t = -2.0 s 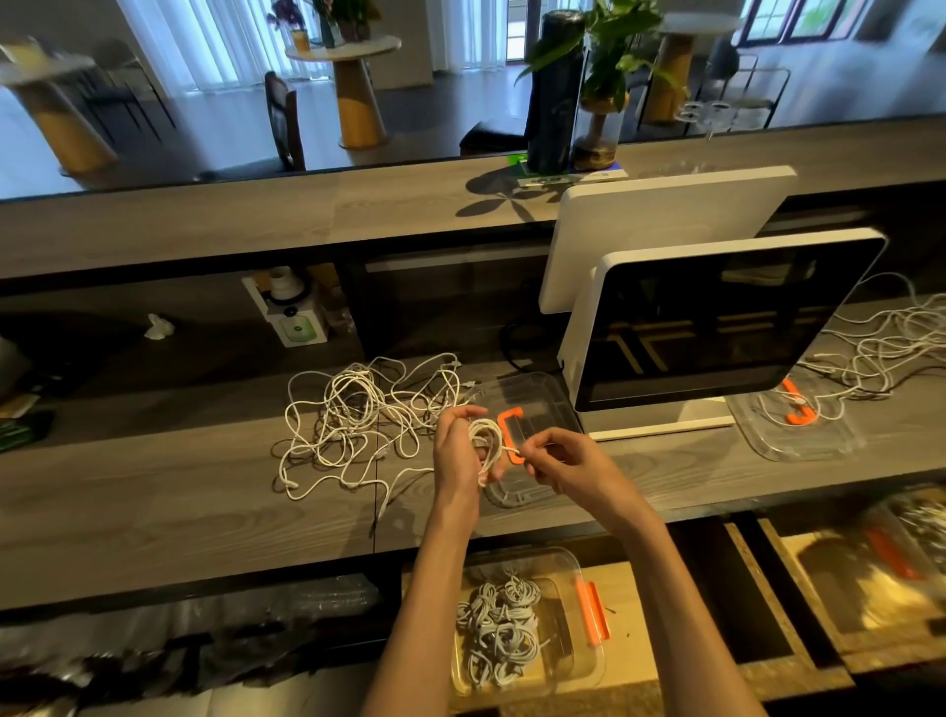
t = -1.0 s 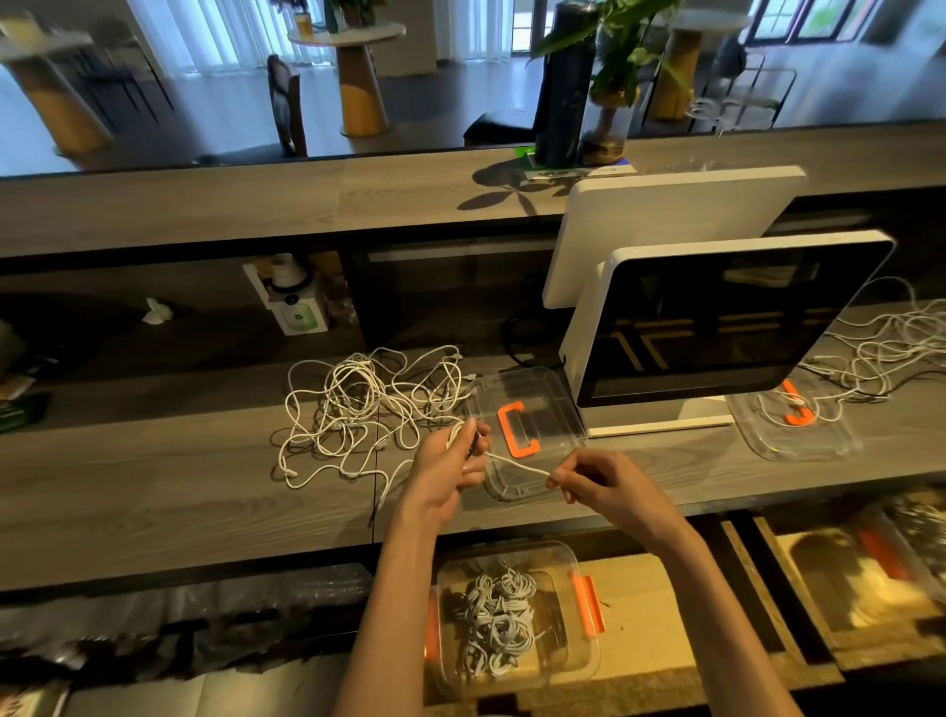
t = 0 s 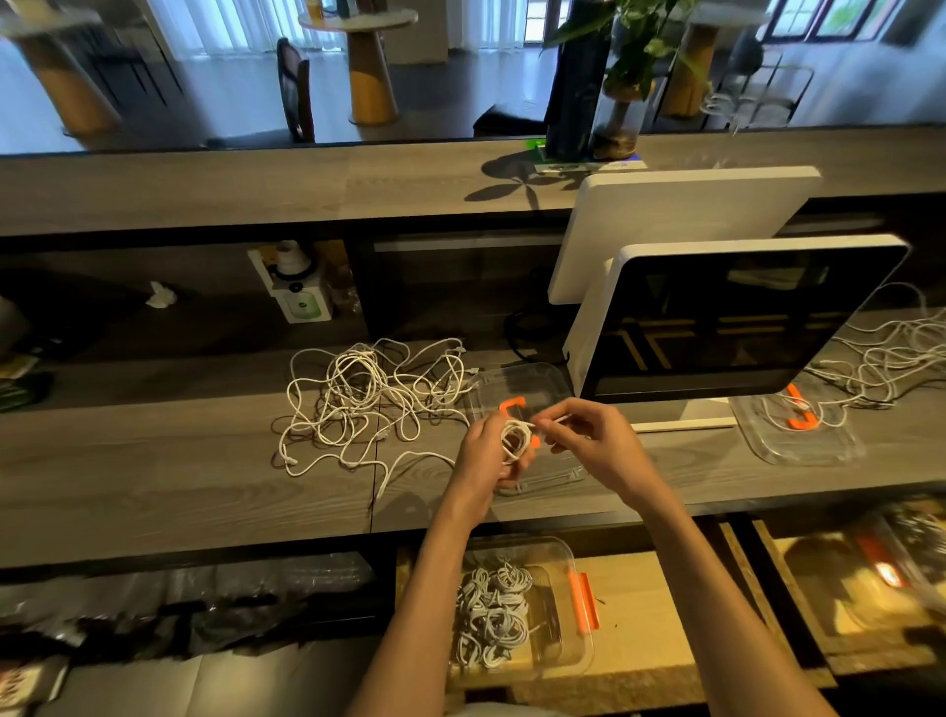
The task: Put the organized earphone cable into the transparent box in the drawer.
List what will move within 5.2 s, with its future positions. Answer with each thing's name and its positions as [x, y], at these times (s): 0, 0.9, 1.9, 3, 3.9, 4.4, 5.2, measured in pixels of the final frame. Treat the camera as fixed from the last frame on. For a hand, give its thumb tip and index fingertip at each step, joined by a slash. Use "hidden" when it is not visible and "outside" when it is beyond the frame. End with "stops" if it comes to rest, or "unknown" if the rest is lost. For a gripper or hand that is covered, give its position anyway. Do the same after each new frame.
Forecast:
coiled white earphone cable: [514, 439] [499, 439] [536, 435] [523, 431] [527, 433] [524, 432] [509, 438]
left hand: [505, 414]/[529, 432] [508, 420]/[525, 427] [555, 440]/[551, 427] [529, 418]/[545, 422] [522, 413]/[545, 420] [517, 419]/[539, 428] [500, 421]/[519, 425]
right hand: [537, 426]/[536, 424] [544, 466]/[551, 459] [553, 440]/[553, 420] [542, 427]/[541, 413] [534, 437]/[523, 422] [528, 433]/[527, 431] [511, 450]/[510, 445]

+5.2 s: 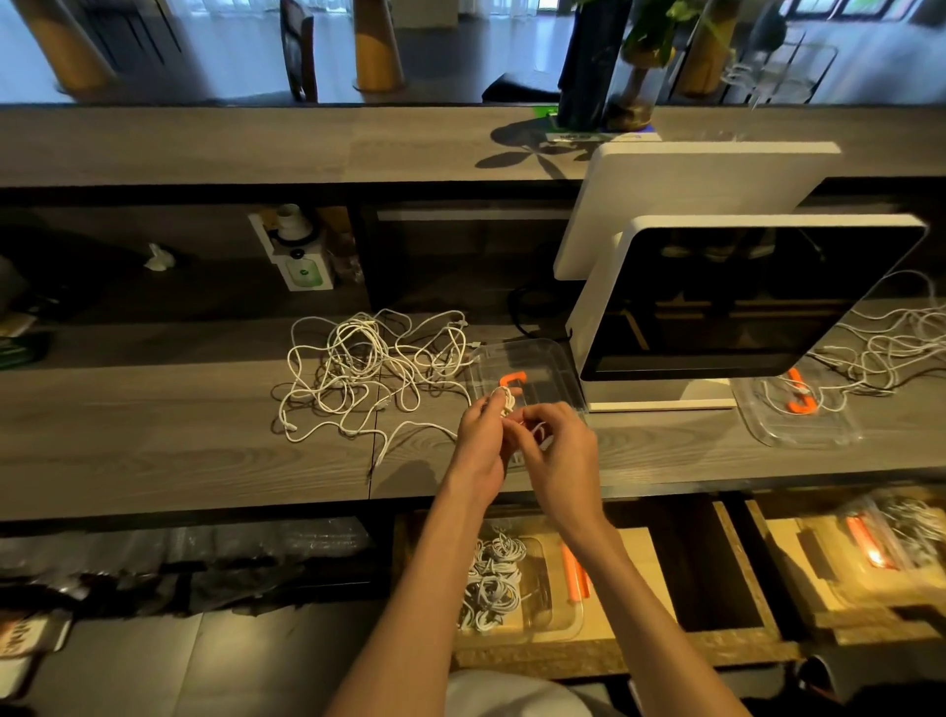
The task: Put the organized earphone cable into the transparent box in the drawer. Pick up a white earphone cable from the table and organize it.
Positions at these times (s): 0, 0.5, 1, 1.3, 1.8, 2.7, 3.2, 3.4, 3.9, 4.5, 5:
coiled white earphone cable: [510, 409] [515, 462] [529, 570] [501, 548] hidden hidden hidden hidden hidden hidden hidden
long white earphone cable: hidden hidden hidden hidden [409, 421] [443, 178] [473, 211] [486, 182] [492, 132] [497, 163] [477, 174]
tangled pile of white earphone cables: [370, 368] [370, 368] [370, 368] [370, 368] [370, 368] [374, 368] [376, 363] [371, 362] [383, 343] [376, 343] [384, 363]
left hand: [501, 393]/[520, 398] [513, 424]/[528, 443] [518, 561]/[515, 565] [454, 520]/[462, 539] [404, 431]/[405, 430] [363, 275]/[370, 292] [388, 268]/[395, 263] [451, 285]/[438, 252] [435, 155]/[448, 169] [446, 187]/[451, 211] [377, 254]/[383, 275]
right hand: [512, 421]/[511, 416] [523, 449]/[523, 445] [541, 566]/[547, 570] [522, 526]/[520, 523] [423, 454]/[419, 412] [534, 98]/[530, 102] [575, 64]/[565, 70] [576, 63]/[562, 74] [586, 147]/[567, 120] [527, 118]/[525, 128] [593, 83]/[585, 112]

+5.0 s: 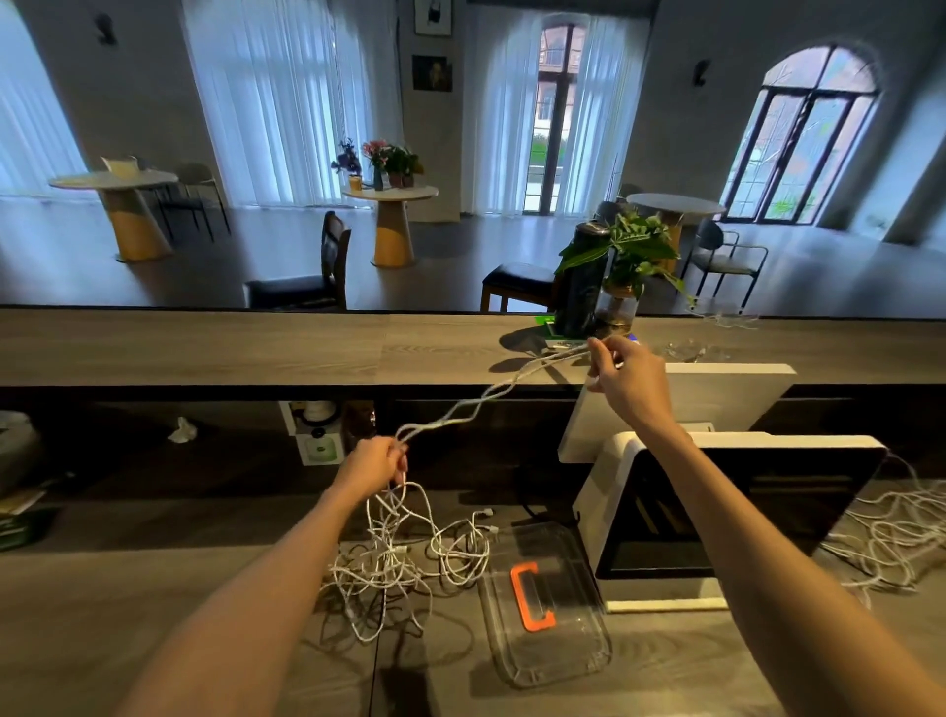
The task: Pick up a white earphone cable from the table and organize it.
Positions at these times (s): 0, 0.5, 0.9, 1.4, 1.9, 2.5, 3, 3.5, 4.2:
long white earphone cable: [495, 392] [508, 414] [487, 441] [532, 419] [528, 428] [538, 476] [527, 603] [522, 633] [511, 654]
tangled pile of white earphone cables: [399, 562] [388, 539] [394, 548] [382, 567] stops
left hand: [400, 449]/[404, 470] [452, 349]/[455, 368] [479, 405]/[473, 423] [418, 463]/[414, 486] [385, 399]/[388, 409] [447, 458]/[461, 456] [502, 556]/[509, 592] [478, 585]/[490, 604] [426, 562]/[461, 554]
right hand: [590, 340]/[585, 357] [531, 442]/[537, 407] [491, 425]/[488, 433] [553, 379]/[551, 392] [551, 417]/[550, 425] [551, 475]/[537, 468] [546, 591]/[537, 577] [590, 626]/[599, 582] [526, 647]/[521, 645]

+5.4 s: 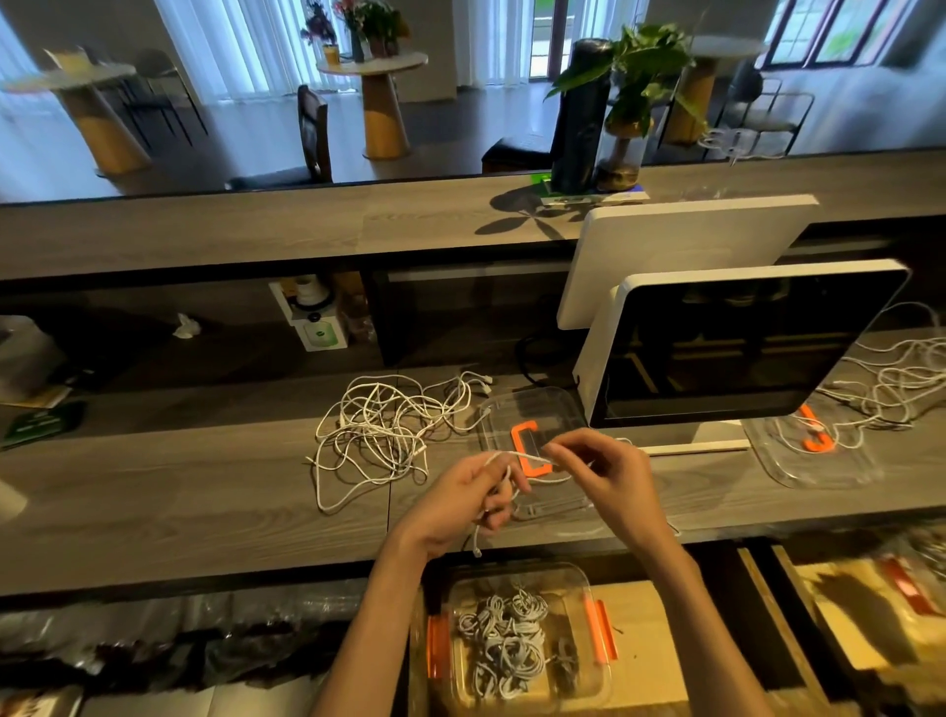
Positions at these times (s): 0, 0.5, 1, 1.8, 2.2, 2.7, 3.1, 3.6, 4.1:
long white earphone cable: [520, 470] [509, 465] [490, 507] [519, 465] [507, 456] [475, 504] [482, 492] [517, 475] [465, 441]
left hand: [507, 453]/[526, 487] [424, 419]/[463, 416] [456, 438]/[486, 453] [488, 438]/[508, 456] [453, 422]/[488, 422] [419, 430]/[452, 438] [457, 433]/[489, 452] [515, 449]/[542, 481] [428, 420]/[464, 420]
right hand: [552, 454]/[545, 450] [558, 487]/[545, 481] [505, 546]/[490, 541] [566, 471]/[559, 468] [573, 469]/[562, 467] [524, 555]/[513, 549] [518, 520]/[504, 514] [533, 453]/[532, 450] [557, 467]/[549, 463]

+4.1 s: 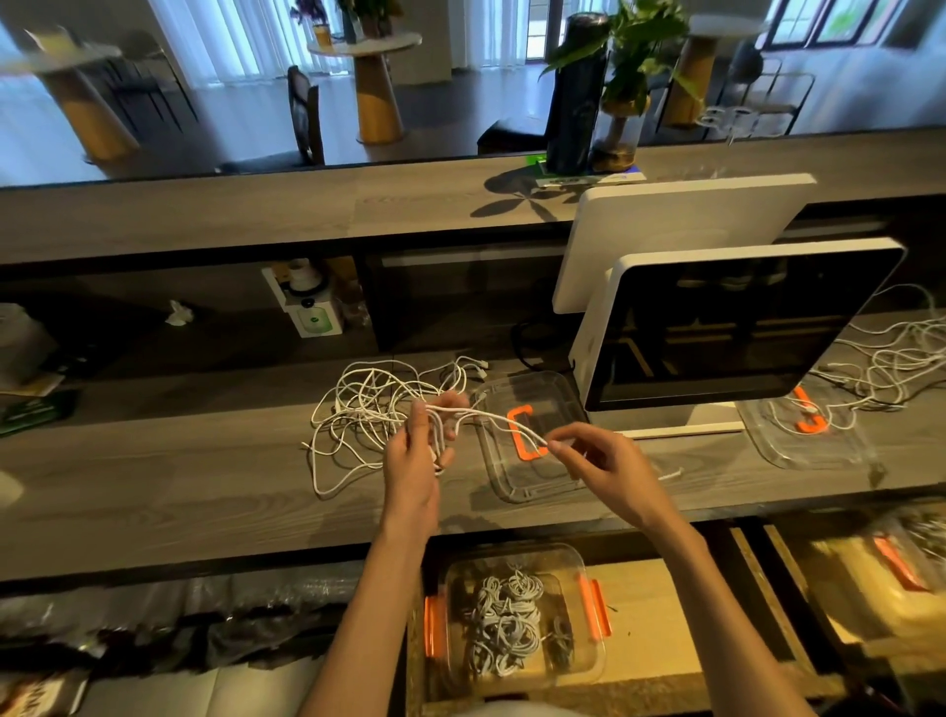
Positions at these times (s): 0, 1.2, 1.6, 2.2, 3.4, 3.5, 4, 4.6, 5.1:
long white earphone cable: [458, 423] [502, 462] [457, 424] [419, 456] [477, 452] [461, 436] [413, 427] [427, 450] [491, 467]
left hand: [420, 402]/[457, 402] [509, 445]/[527, 481] [416, 412]/[450, 420] [376, 421]/[406, 416] [483, 436]/[503, 461] [466, 422]/[492, 442] [383, 405]/[413, 390] [423, 410]/[445, 418] [508, 446]/[522, 477]
right hand: [550, 448]/[542, 444] [520, 444]/[519, 437] [565, 415]/[552, 414] [514, 512]/[512, 509] [540, 410]/[534, 412] [554, 402]/[544, 405] [526, 472]/[523, 471] [480, 504]/[466, 507] [498, 430]/[509, 441]

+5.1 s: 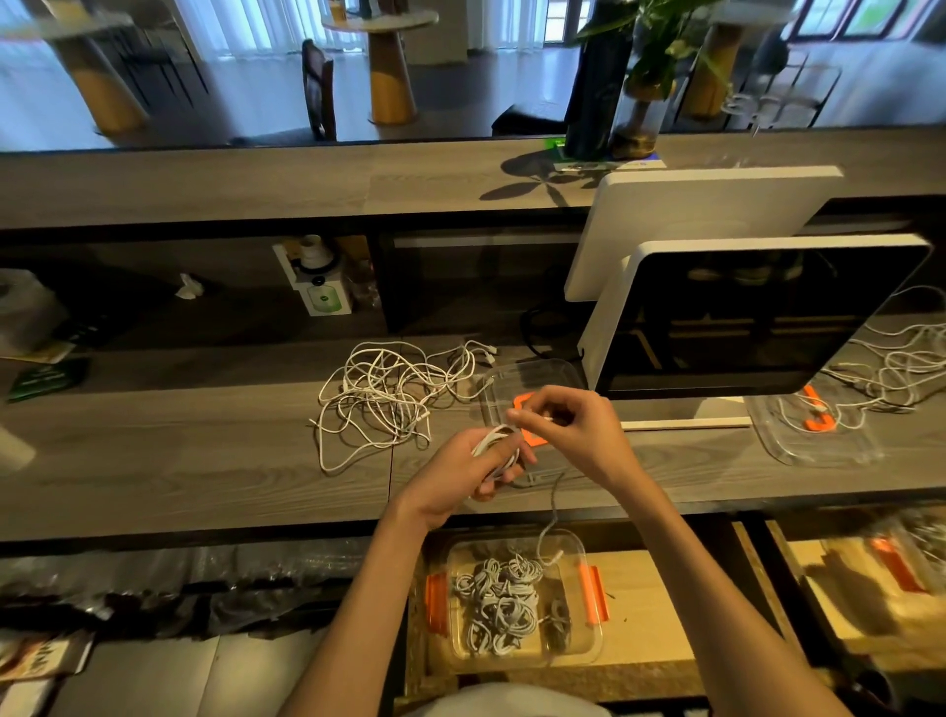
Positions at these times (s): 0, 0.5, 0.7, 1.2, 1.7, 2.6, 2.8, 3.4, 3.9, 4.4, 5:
long white earphone cable: [501, 448] [436, 409] [421, 415] [409, 435] [489, 462] [497, 465] [507, 463] [479, 442] [470, 446] [502, 467] [492, 454]
left hand: [520, 428]/[532, 460] [430, 386]/[456, 383] [390, 388]/[421, 381] [377, 401]/[405, 399] [490, 420]/[510, 460] [512, 420]/[522, 466] [535, 456]/[537, 463] [491, 424]/[500, 428] [474, 431]/[481, 438] [484, 414]/[515, 461] [480, 442]/[491, 439]
right hand: [510, 412]/[520, 423] [548, 435]/[537, 451] [550, 452]/[534, 461] [514, 508]/[503, 512] [517, 442]/[502, 427] [540, 446]/[537, 451] [546, 437]/[542, 439] [511, 468]/[517, 477] [509, 485]/[506, 491] [507, 452]/[492, 447] [512, 454]/[517, 456]

